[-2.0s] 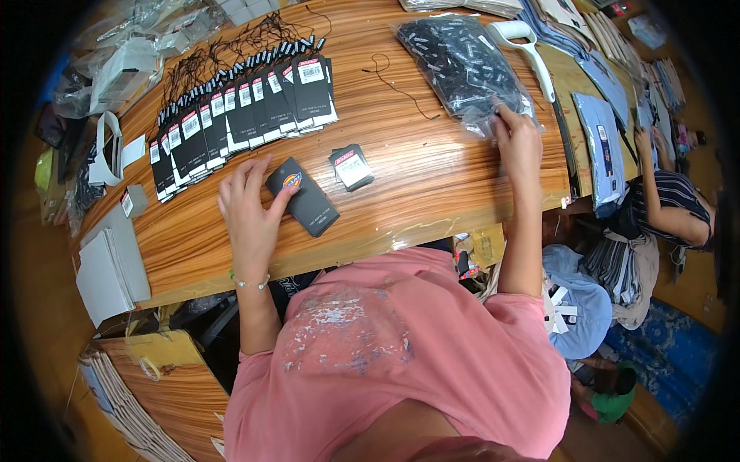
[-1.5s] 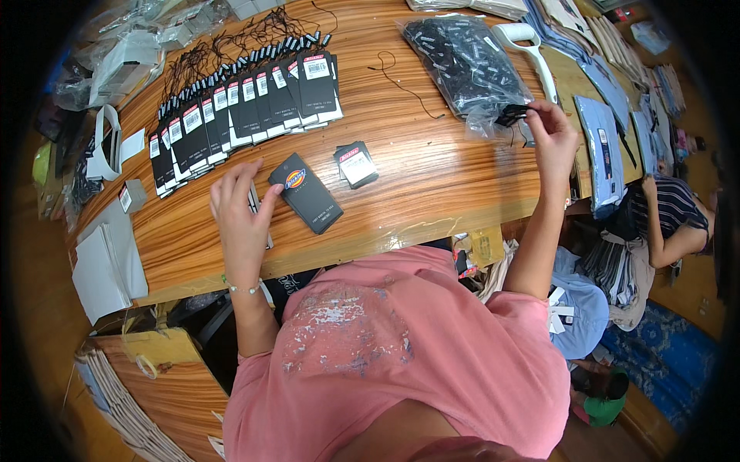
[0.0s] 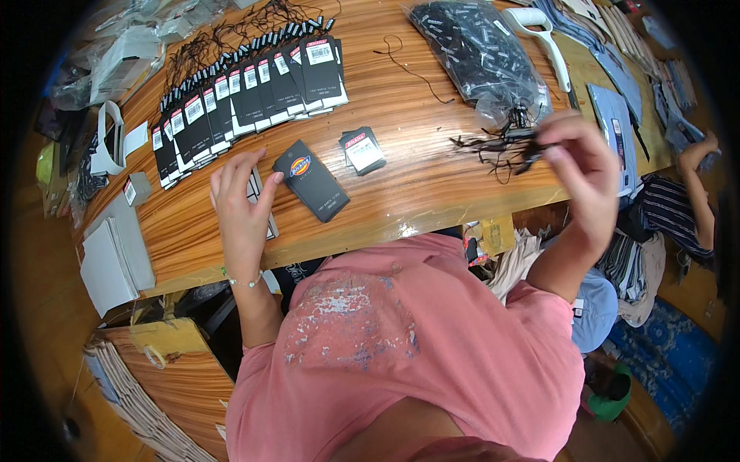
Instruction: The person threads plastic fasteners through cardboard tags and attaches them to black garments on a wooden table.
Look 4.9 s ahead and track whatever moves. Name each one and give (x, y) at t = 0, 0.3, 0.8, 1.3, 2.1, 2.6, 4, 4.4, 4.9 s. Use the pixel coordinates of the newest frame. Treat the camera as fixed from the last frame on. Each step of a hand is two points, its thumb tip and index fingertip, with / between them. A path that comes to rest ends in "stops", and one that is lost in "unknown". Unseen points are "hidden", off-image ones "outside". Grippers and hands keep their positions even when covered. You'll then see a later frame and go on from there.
bunch of black string fasteners: (504, 148) (450, 162) stops
bunch of black string fasteners: hidden hidden (520, 120) (591, 113) (463, 159) (463, 159) (463, 159) hidden hidden
left hand: (278, 176)/(262, 153) (277, 175)/(261, 153) (289, 180)/(278, 153) (281, 187)/(269, 163) (282, 187)/(269, 160) unknown
right hand: (549, 151)/(545, 139) (501, 160)/(497, 146) (518, 129)/(519, 138) (613, 110)/(604, 105) (517, 144)/(517, 141) (537, 123)/(533, 126) (522, 115)/(519, 106) (383, 145)/(377, 120) (364, 160)/(361, 146)

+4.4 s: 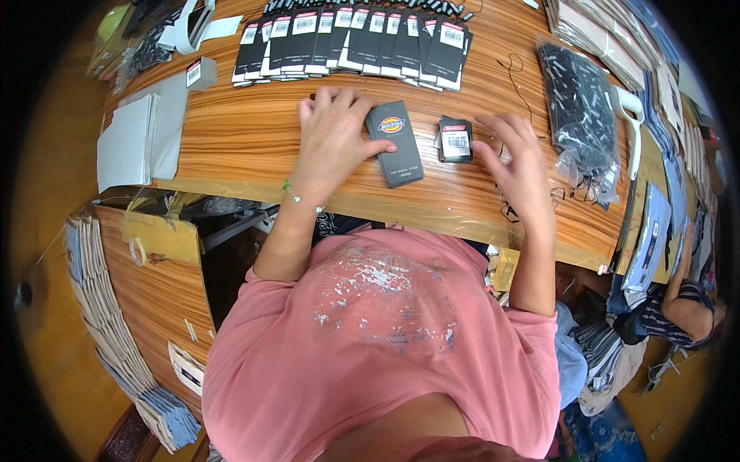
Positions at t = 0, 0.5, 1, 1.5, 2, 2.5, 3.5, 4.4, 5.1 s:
black Dickies logo tag: (395, 143) (394, 139) (425, 169) (413, 158) (428, 180) (468, 212) (385, 173) (401, 136) (403, 126)
small barcode tag: (456, 141) (457, 152) (427, 157) (411, 146) (428, 172) (474, 209) (380, 155) (396, 121) (408, 121)
black string fastener with plastic seal: hidden hidden hidden (572, 203) (599, 209) (517, 148) (439, 151) (458, 117) (451, 139)
left hand: (390, 146)/(373, 103) (389, 127)/(382, 112) (413, 152)/(414, 124) (398, 142)/(397, 112) (415, 165)/(423, 146) (469, 202)/(478, 195) (358, 131)/(371, 120) (370, 110)/(384, 92) (398, 122)/(395, 95)
right hand: (481, 146)/(485, 122) (460, 150)/(462, 137) (462, 160)/(474, 135) (565, 195)/(569, 197) (627, 227)/(634, 219) (562, 143)/(566, 124) (491, 176)/(472, 158) (537, 129)/(522, 110) (449, 145)/(450, 143)

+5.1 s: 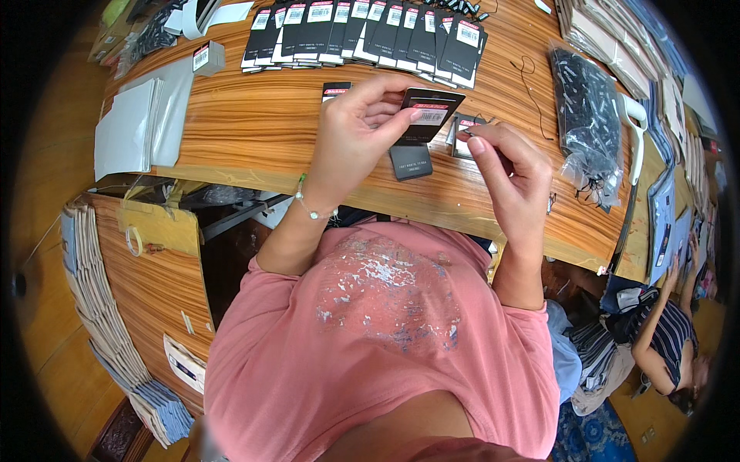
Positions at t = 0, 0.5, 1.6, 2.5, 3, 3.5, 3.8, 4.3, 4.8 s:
black Dickies logo tag: (424, 119) (426, 124) (433, 121) (443, 118) (439, 123) (392, 86) (385, 119) (394, 131) (394, 131)
small barcode tag: (428, 114) (431, 117) (440, 118) (453, 118) hidden hidden hidden hidden hidden
black string fastener with plastic seal: (472, 135) (451, 117) (451, 119) hidden hidden (435, 132) (448, 129) (433, 148) (427, 146)
long white label tag with black top: (335, 95) (335, 95) (335, 95) (335, 95) (335, 95) (335, 95) (335, 95) (335, 95) (349, 119)
left hand: (418, 115)/(417, 87) (421, 118)/(418, 95) (432, 135)/(433, 114) (432, 145)/(436, 125) (417, 147)/(438, 133) (404, 136)/(422, 129) (387, 149)/(401, 144) (346, 111)/(336, 76) (345, 99)/(343, 79)
right hand: (470, 141)/(470, 139) (449, 123)/(453, 126) (451, 118)/(446, 128) (459, 123)/(445, 135) (444, 144)/(443, 141) (446, 124)/(437, 116) (488, 92)/(483, 91) (444, 122)/(442, 110) (432, 128)/(435, 113)

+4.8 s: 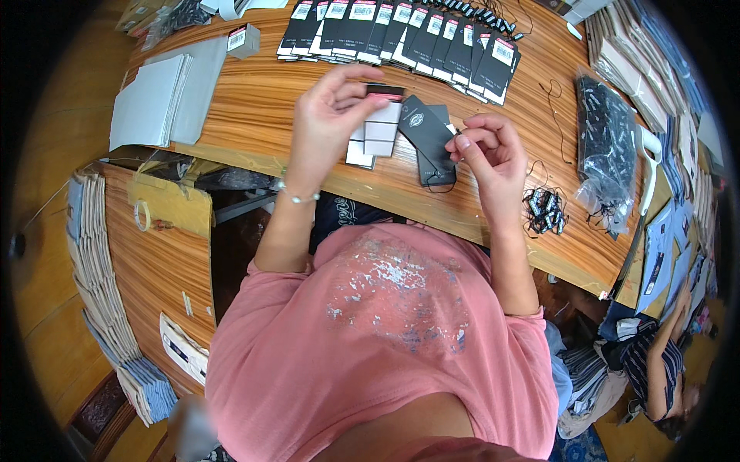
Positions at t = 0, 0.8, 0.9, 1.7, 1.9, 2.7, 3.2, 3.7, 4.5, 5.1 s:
black Dickies logo tag: (428, 133) (428, 133) (428, 133) (428, 133) (428, 133) (423, 126) (437, 119) (461, 145) (467, 143) (447, 155)
black string fastener with plastic seal: (456, 156) (461, 161) (461, 161) (462, 146) (462, 146) (472, 160) (465, 118) (481, 146) (466, 121) (449, 114)
long white label tag with black top: (383, 120) (471, 136) (472, 136) (462, 133) (431, 105) (430, 107) (441, 116) (473, 133) (464, 127) (464, 147)
left hand: (381, 100)/(381, 80) (454, 144)/(455, 132) (456, 146)/(457, 134) (448, 147)/(454, 135) (438, 137)/(453, 128) (451, 173)/(436, 148) (421, 118)/(415, 113) (473, 155)/(466, 136) (432, 119)/(434, 101) (434, 117)/(433, 80)
right hand: (462, 139)/(466, 125) (471, 141)/(486, 130) (471, 141)/(486, 130) (469, 139)/(473, 114) (472, 135)/(463, 122) (500, 115)/(491, 112) (546, 118)/(533, 107) (554, 117)/(538, 102) (541, 122)/(548, 106) (497, 139)/(498, 119)

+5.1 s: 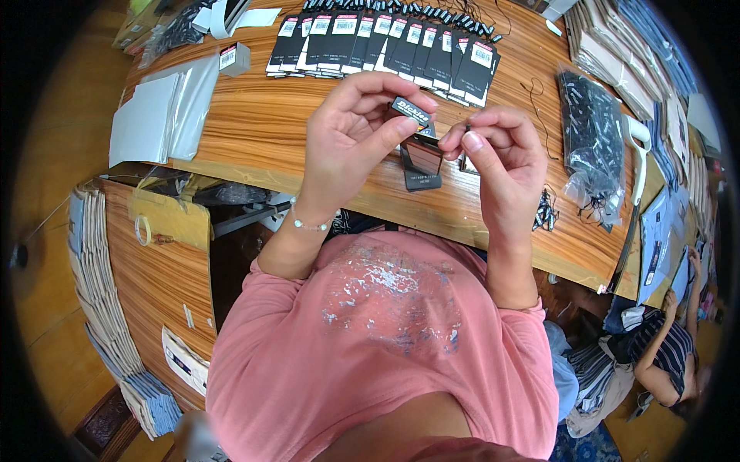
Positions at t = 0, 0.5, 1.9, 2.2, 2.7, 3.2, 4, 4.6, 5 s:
black Dickies logo tag: (422, 156) (424, 155) (423, 185) (418, 183) (419, 191) (419, 188) (397, 115) (360, 91) (358, 37)
small barcode tag: hidden hidden (428, 183) (424, 180) hidden hidden (409, 103) (369, 71) (364, 19)
black string fastener with plastic seal: (423, 118) (420, 116) (436, 151) (439, 153) (439, 167) (441, 164) (435, 71) (425, 28) outside
long white label tag with black top: (425, 143) (431, 155) hidden hidden hidden hidden (397, 149) (352, 139) (355, 67)
left hand: (409, 122)/(406, 87) (408, 120)/(409, 88) (426, 146)/(441, 133) (434, 151)/(440, 142) (436, 166)/(441, 157) (438, 168)/(446, 157) (408, 113)/(388, 68) (378, 71)/(375, 39) (366, 23)/(363, 6)
right hand: (471, 138)/(471, 119) (462, 147)/(466, 128) (457, 170)/(473, 151) (455, 170)/(472, 152) (446, 188)/(458, 168) (446, 185)/(460, 164) (451, 53)/(421, 58) outside outside

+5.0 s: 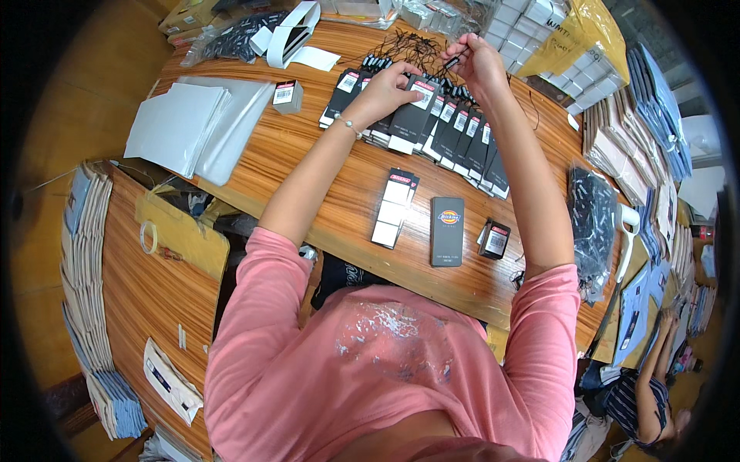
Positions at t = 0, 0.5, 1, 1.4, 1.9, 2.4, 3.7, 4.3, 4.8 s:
black Dickies logo tag: (446, 231) (446, 231) (446, 231) (446, 231) (446, 231) (446, 231) (489, 249) (481, 242) (468, 246)
small barcode tag: (496, 240) (496, 240) (496, 240) (496, 240) (496, 240) (496, 240) (493, 241) (487, 236) (474, 238)
left hand: (419, 99)/(419, 80) (418, 104)/(415, 83) (416, 101)/(411, 78) (399, 147)/(397, 123) (450, 201)/(451, 173) (446, 241)/(454, 202) (488, 238)/(490, 221) (482, 232)/(492, 210) (469, 232)/(478, 206)
right hand: (470, 35)/(459, 39) (466, 42)/(453, 45) (450, 36)/(443, 40) (490, 53)/(482, 48) (569, 362)/(583, 368) (499, 240)/(507, 225) (505, 236)/(505, 226) (497, 233)/(503, 219) (506, 246)/(514, 228)

